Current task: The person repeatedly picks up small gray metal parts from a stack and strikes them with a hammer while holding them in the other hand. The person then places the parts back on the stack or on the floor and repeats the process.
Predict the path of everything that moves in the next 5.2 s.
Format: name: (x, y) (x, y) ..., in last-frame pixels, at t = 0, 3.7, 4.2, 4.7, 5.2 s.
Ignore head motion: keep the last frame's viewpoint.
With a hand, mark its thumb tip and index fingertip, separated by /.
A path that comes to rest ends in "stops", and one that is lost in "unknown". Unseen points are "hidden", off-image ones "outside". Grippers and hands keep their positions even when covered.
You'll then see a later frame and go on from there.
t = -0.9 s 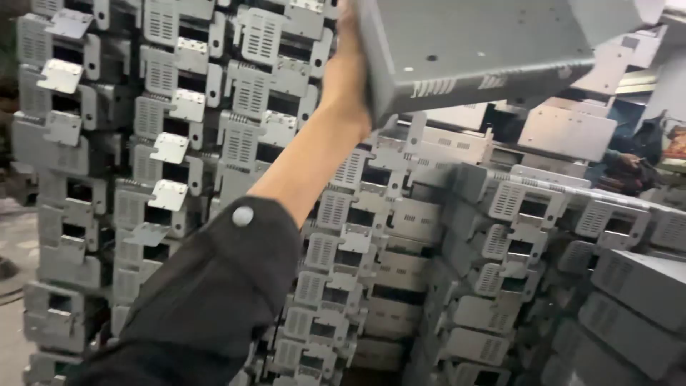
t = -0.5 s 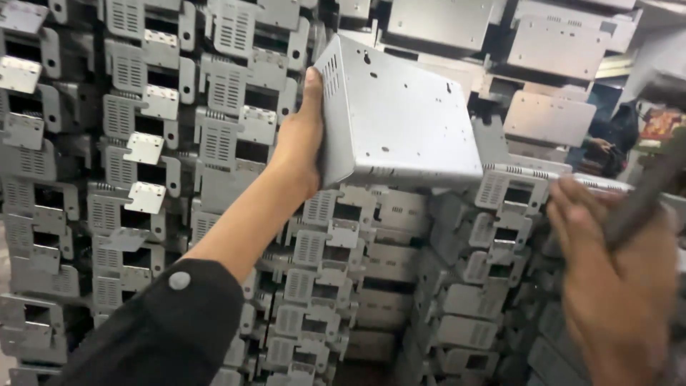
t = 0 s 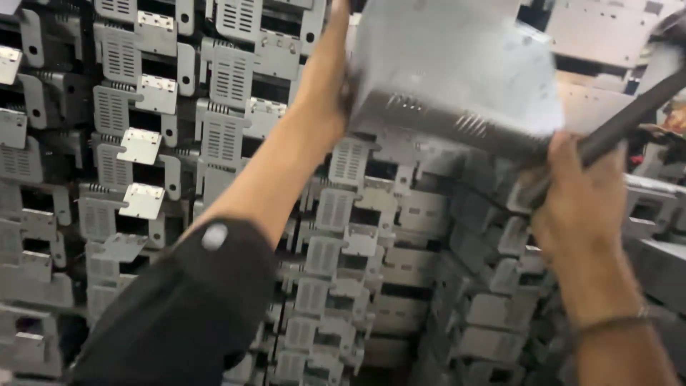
ball-peen hammer: (632, 114) hidden hidden hidden outside
stack of gray metal casings: (495, 289) outside outside outside outside
left hand: (339, 41)/(361, 54) outside outside outside outside

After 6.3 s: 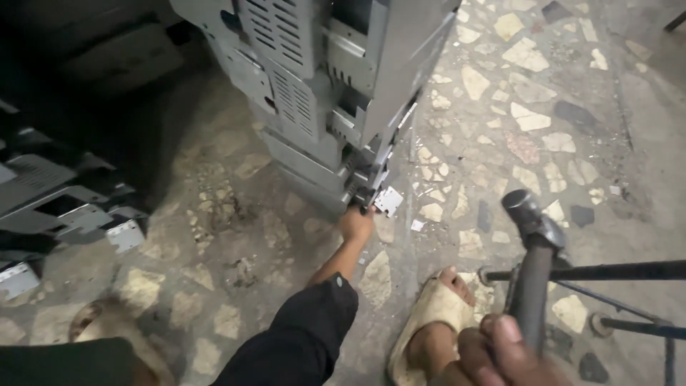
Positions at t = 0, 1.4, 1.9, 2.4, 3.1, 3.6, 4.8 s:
ball-peen hammer: (534, 263) (481, 206) (488, 261) (515, 363) (417, 345) (302, 385) (313, 372)
stack of gray metal casings: (338, 96) (147, 296) stops
right hand: (507, 322)/(485, 333) (453, 202)/(448, 206) (448, 256)/(442, 261) (485, 348)/(497, 355) (399, 342)/(407, 346) outside outside

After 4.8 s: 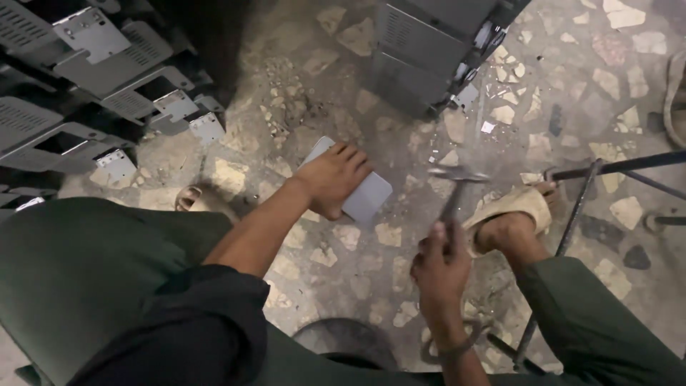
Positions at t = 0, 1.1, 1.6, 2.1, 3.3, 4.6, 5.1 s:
ball-peen hammer: (452, 202) (444, 209) (431, 187) (432, 188) (403, 221) (429, 172) (433, 182)
gray vented metal casing: (348, 182) (352, 183) (352, 183) (352, 183) (359, 177) (346, 199) (347, 199)
left hand: (339, 207)/(365, 168) (340, 206)/(366, 161) (340, 206)/(367, 161) (340, 205)/(368, 161) (381, 181)/(337, 136) (362, 205)/(325, 155) (363, 204)/(325, 155)
right hand: (435, 228)/(426, 227) (428, 232)/(426, 222) (443, 198)/(443, 196) (434, 204)/(440, 199) (404, 235)/(403, 233) (426, 195)/(431, 178) (420, 206)/(431, 186)

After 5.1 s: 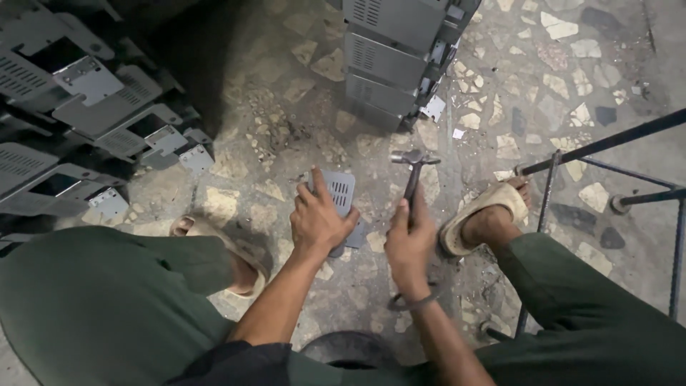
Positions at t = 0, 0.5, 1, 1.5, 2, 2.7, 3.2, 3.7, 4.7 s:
ball-peen hammer: (413, 181) (384, 195) (385, 215) (386, 206) (395, 195) (361, 176) (339, 176) (339, 175) (303, 181)
gray vented metal casing: (338, 208) (339, 207) (340, 205) (344, 205) (332, 209) (293, 197) (293, 196) (295, 192) (256, 223)
left hand: (353, 211)/(313, 170) (354, 211)/(312, 169) (363, 208)/(316, 164) (370, 209)/(318, 164) (358, 224)/(305, 181) (315, 211)/(261, 173) (315, 207)/(262, 171) (315, 207)/(263, 171) (283, 225)/(217, 215)
right hand: (403, 204)/(412, 186) (389, 207)/(395, 189) (382, 229)/(389, 215) (386, 226)/(393, 204) (396, 214)/(399, 199) (366, 191)/(369, 177) (342, 190)/(349, 176) (344, 193)/(346, 178) (313, 199)/(315, 183)

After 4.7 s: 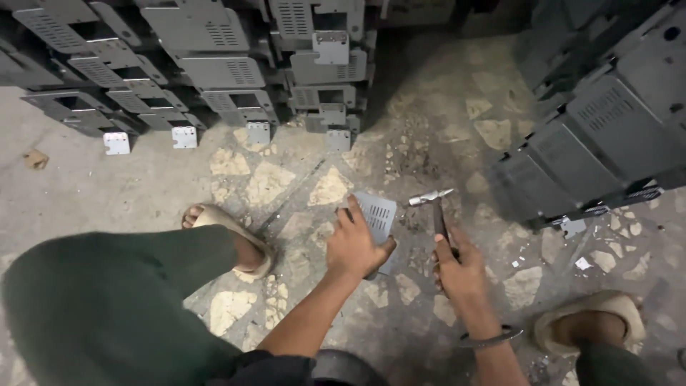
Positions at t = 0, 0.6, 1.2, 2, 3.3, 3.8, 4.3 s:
ball-peen hammer: (439, 219) (469, 237) (443, 231) (432, 224) (429, 175) (424, 169) (425, 180)
gray vented metal casing: (373, 225) (373, 227) (380, 229) (379, 231) (374, 202) stops
left hand: (394, 242)/(348, 199) (391, 244)/(350, 201) (398, 249)/(353, 202) (402, 244)/(352, 198) (373, 190)/(358, 197) stops
right hand: (441, 240)/(446, 227) (482, 268)/(472, 237) (447, 252)/(447, 234) (437, 240)/(433, 222) (425, 193)/(432, 183) (428, 179)/(434, 171) (424, 198)/(431, 187)

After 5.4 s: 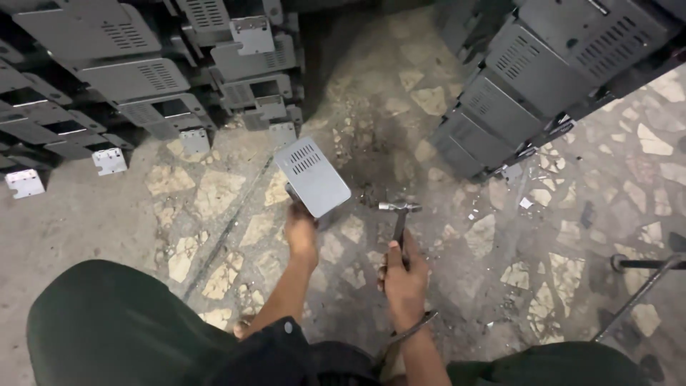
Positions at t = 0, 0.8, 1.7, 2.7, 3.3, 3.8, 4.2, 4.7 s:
ball-peen hammer: (400, 227) (442, 189) (414, 220) (409, 233) (401, 244) (410, 209) (399, 219) (412, 202)
gray vented metal casing: (313, 179) (354, 221) (335, 200) (328, 203) (326, 205) (327, 203) (326, 204) (348, 224)
left hand: (298, 216)/(311, 206) (326, 191)/(332, 192) (341, 194)/(330, 199) (334, 198)/(323, 202) (328, 201)/(321, 201) (329, 200)/(323, 204) (330, 204)/(323, 206) (339, 220)/(330, 223)
right hand: (394, 248)/(396, 230) (445, 214)/(443, 191) (412, 233)/(418, 219) (406, 249)/(416, 235) (385, 257)/(398, 241) (405, 225)/(415, 212) (398, 235)/(402, 223) (410, 218)/(417, 202)

